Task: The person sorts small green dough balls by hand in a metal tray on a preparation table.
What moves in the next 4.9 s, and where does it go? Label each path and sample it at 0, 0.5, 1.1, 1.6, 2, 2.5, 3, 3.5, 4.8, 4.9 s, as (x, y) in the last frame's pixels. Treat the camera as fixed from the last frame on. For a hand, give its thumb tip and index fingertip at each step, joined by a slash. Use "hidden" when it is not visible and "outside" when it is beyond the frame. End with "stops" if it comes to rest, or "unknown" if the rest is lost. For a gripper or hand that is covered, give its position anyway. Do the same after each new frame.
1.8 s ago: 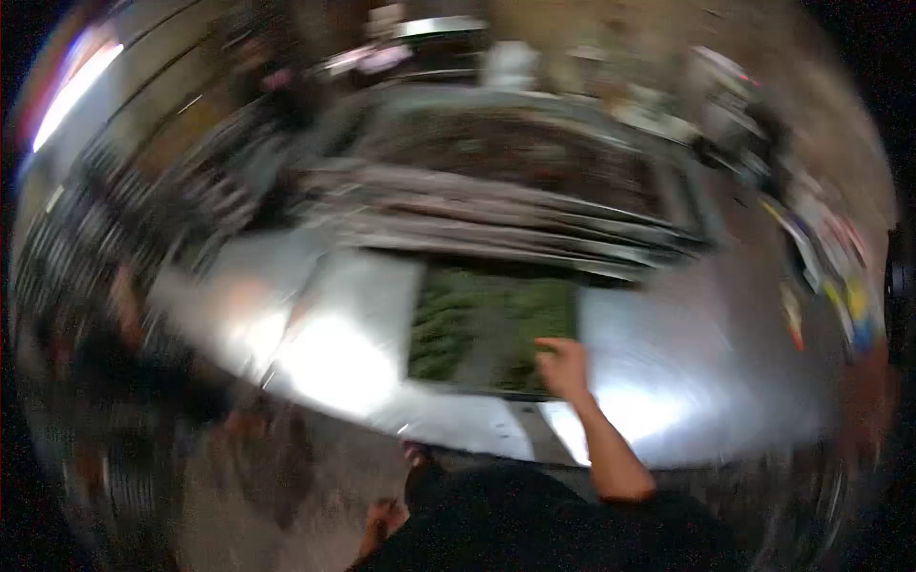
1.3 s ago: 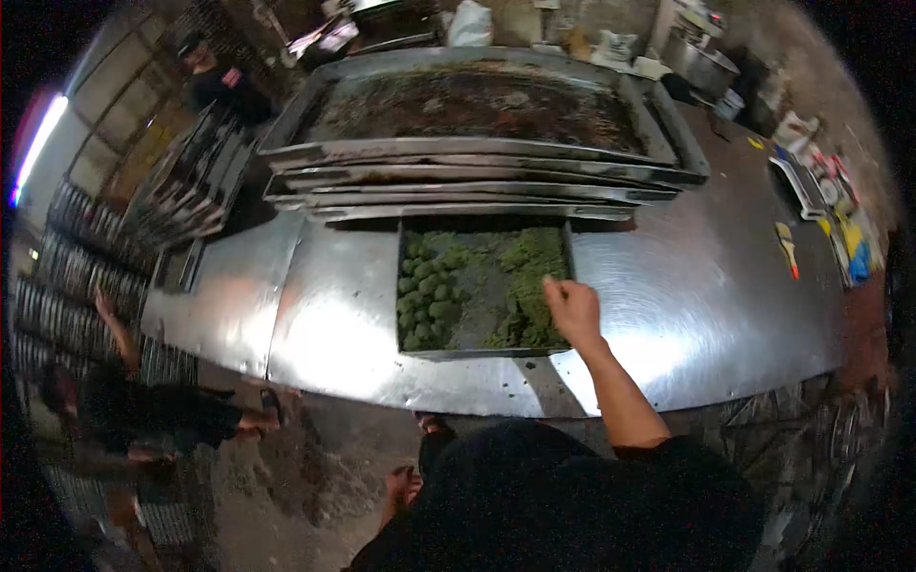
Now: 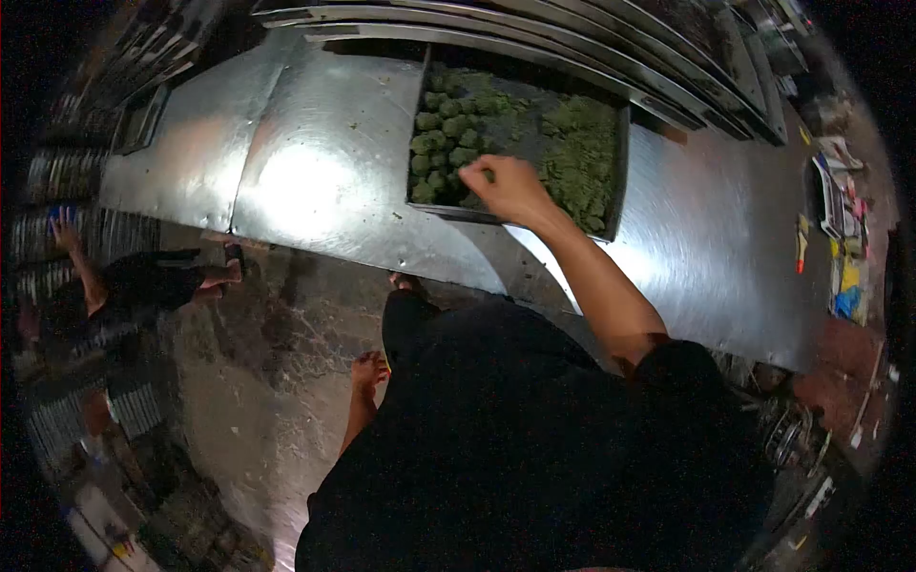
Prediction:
small green dough ball: hidden hidden (596, 179) (614, 193) (616, 172) (611, 181) (607, 190) (602, 198) (596, 172) (600, 169)
left hand: (379, 348)/(381, 350) (379, 356)/(379, 353) (392, 367)/(396, 364) (387, 339)/(387, 337) (392, 349)/(400, 346) (390, 344)/(392, 349) (392, 347)/(395, 351) (387, 346)/(388, 349) (380, 352)/(385, 355) (383, 355)/(388, 359)
right hand: (467, 168)/(478, 176) (548, 218)/(530, 205) (590, 156)/(584, 145) (630, 136)/(622, 175) (605, 169)/(608, 155) (606, 164)/(603, 176) (622, 160)/(619, 197) (600, 197)/(597, 171) (616, 137)/(596, 154) (614, 139)/(597, 151)

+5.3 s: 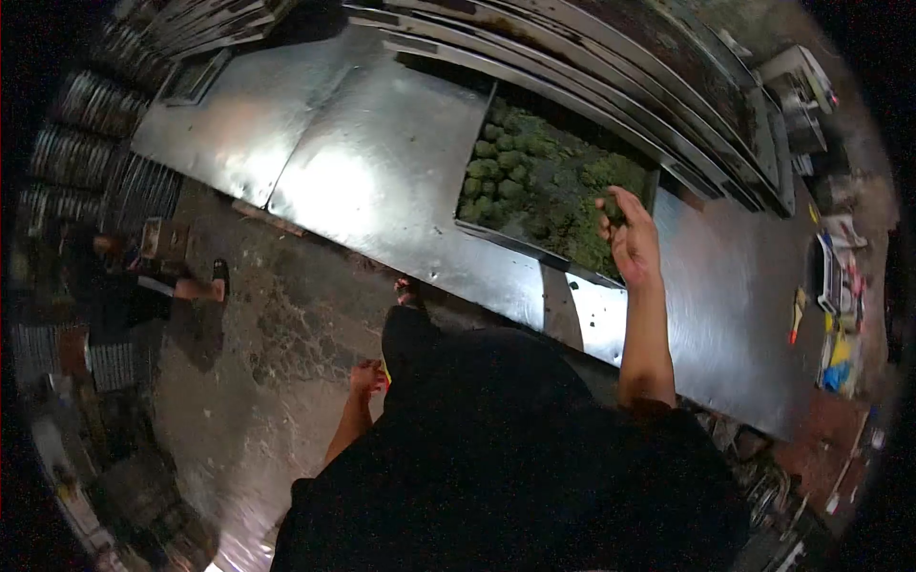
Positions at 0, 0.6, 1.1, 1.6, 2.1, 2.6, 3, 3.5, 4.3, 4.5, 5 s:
small green dough ball: (613, 210) (580, 180) (565, 171) hidden hidden hidden hidden hidden hidden hidden hidden
small green dough ball: hidden hidden hidden (578, 226) (600, 234) (622, 242) (640, 233) (644, 236) (623, 223) hidden hidden
left hand: (376, 360)/(382, 363) (370, 349)/(373, 353) (377, 362)/(382, 362) (390, 351)/(395, 354) (387, 354)/(391, 354) (391, 369)/(394, 373) (391, 360)/(393, 361) (381, 364)/(385, 365) (384, 373)/(386, 375) (381, 377)/(381, 376) (370, 381)/(375, 383)
right hand: (641, 188)/(624, 201) (591, 148)/(576, 166) (549, 177)/(554, 173) (577, 230)/(576, 215) (658, 198)/(651, 237) (611, 240)/(609, 225) (642, 213)/(630, 219) (645, 219)/(639, 207) (643, 197)/(626, 208) (629, 191)/(618, 219) (600, 162)/(588, 192)

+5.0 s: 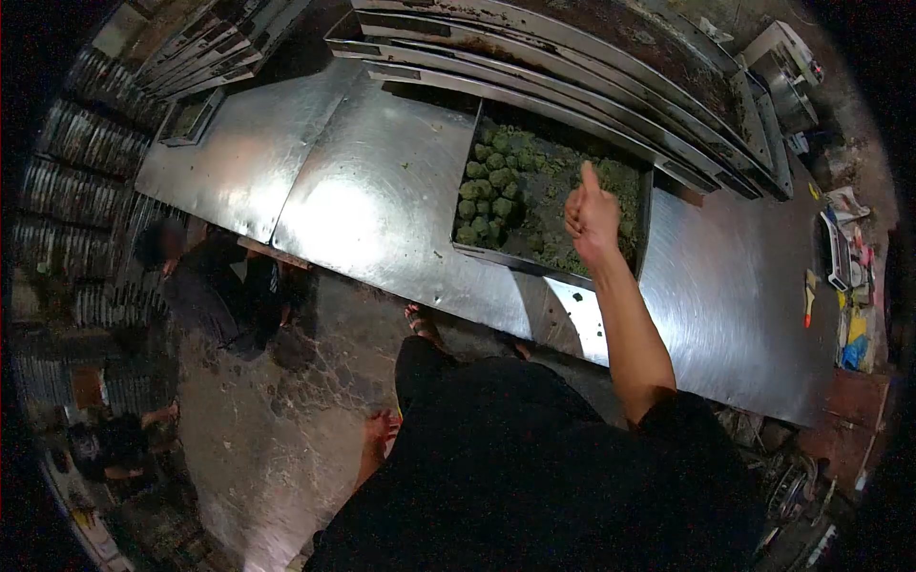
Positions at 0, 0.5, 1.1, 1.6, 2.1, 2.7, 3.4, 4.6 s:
small green dough ball: hidden hidden hidden hidden hidden (603, 241) hidden (663, 229)
left hand: (384, 407)/(389, 408) (386, 408)/(388, 408) (387, 397)/(390, 397) (401, 379)/(401, 378) (409, 408)/(409, 405) (398, 368)/(401, 371) (398, 390)/(403, 392) (390, 391)/(392, 390)
right hand: (587, 169)/(579, 201) (540, 127)/(535, 151) (562, 219)/(559, 196) (568, 271)/(559, 259) (610, 268)/(589, 260) (608, 244)/(598, 230) (643, 191)/(640, 229) (653, 211)/(654, 226)

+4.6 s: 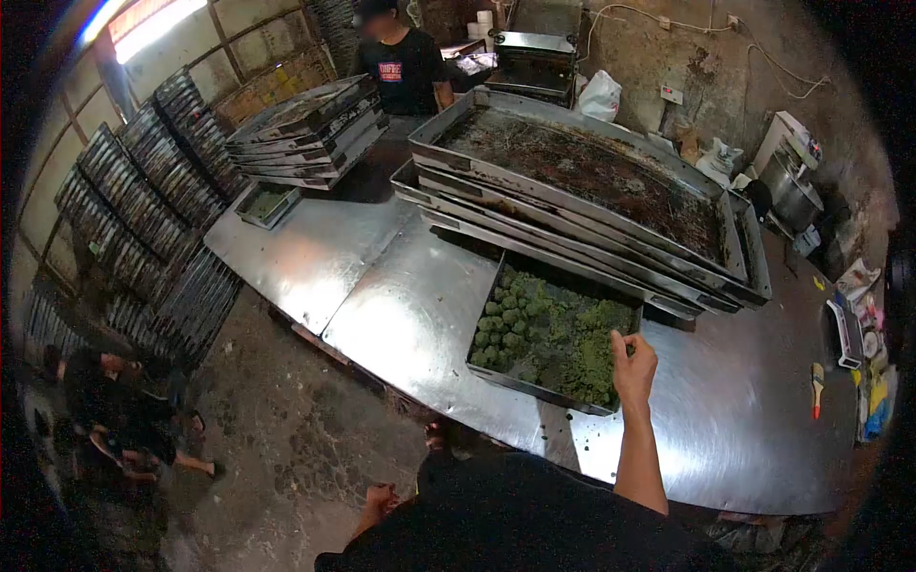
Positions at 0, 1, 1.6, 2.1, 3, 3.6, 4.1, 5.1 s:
small green dough ball: (628, 349) hidden hidden hidden (555, 328) hidden hidden hidden
small green dough ball: hidden hidden hidden hidden hidden hidden (610, 339) (603, 367)
left hand: (396, 486)/(397, 486) (409, 490)/(405, 482) (395, 477)/(406, 480) (400, 473)/(404, 474) (390, 467)/(394, 471) (393, 489)/(395, 492) (398, 462)/(401, 464) (398, 471)/(405, 474)
right hand: (619, 335)/(622, 348) (637, 340)/(627, 370) (630, 336)/(623, 368) (618, 341)/(613, 371) (560, 294)/(553, 311) (576, 315)/(578, 303) (610, 327)/(608, 320) (599, 364)/(603, 343)

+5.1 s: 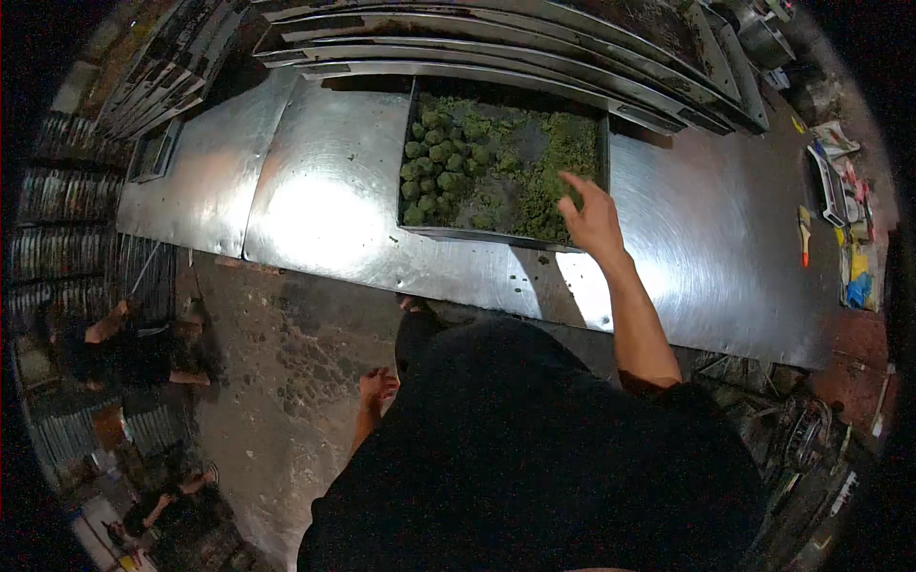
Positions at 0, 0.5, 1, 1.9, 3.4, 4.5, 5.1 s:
small green dough ball: (575, 200) (576, 203) (577, 206) (574, 197) (433, 145) hidden hidden
left hand: (376, 363)/(384, 363) (381, 364)/(388, 367) (383, 369)/(387, 368) (395, 383)/(396, 381) (375, 373)/(385, 378) (354, 340)/(361, 343) (386, 363)/(393, 363)
right hand: (568, 197)/(569, 169) (580, 167)/(580, 204) (571, 206)/(567, 180) (591, 164)/(575, 179) (423, 145)/(432, 134) (541, 175)/(535, 168) (532, 148)/(527, 174)

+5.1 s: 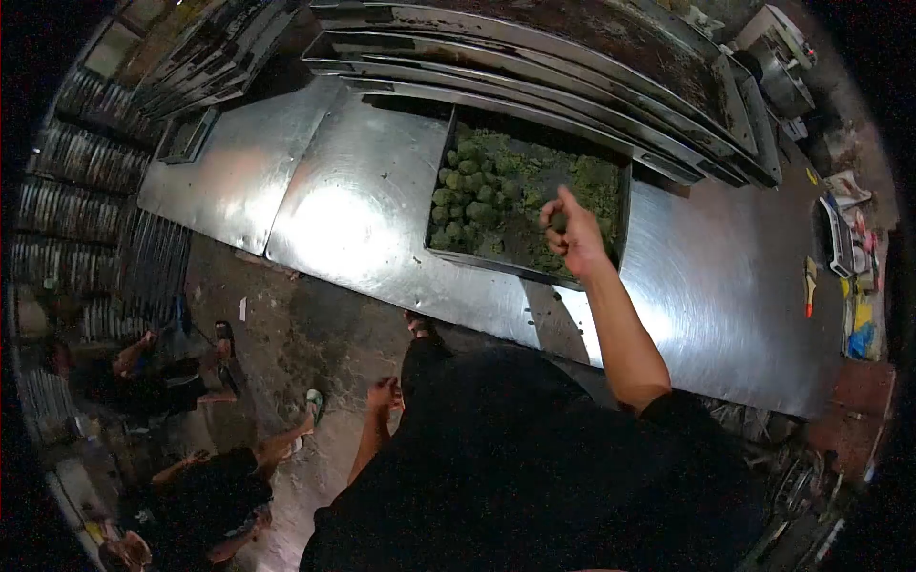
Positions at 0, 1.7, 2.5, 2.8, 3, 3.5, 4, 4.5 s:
small green dough ball: hidden hidden (579, 167) (609, 164) (598, 201) (598, 217) (601, 241) (608, 227)
left hand: (392, 379)/(398, 380) (330, 455)/(326, 444) (383, 369)/(393, 364) (380, 380)/(388, 383) (384, 366)/(394, 370) (385, 365)/(399, 368) (397, 379)/(411, 378) (396, 385)/(397, 383)
right hand: (560, 189)/(554, 212) (572, 166)/(605, 170) (581, 179)/(586, 158) (597, 166)/(601, 158) (591, 178)/(594, 169) (613, 183)/(598, 195) (610, 195)/(600, 219) (594, 224)/(600, 208)

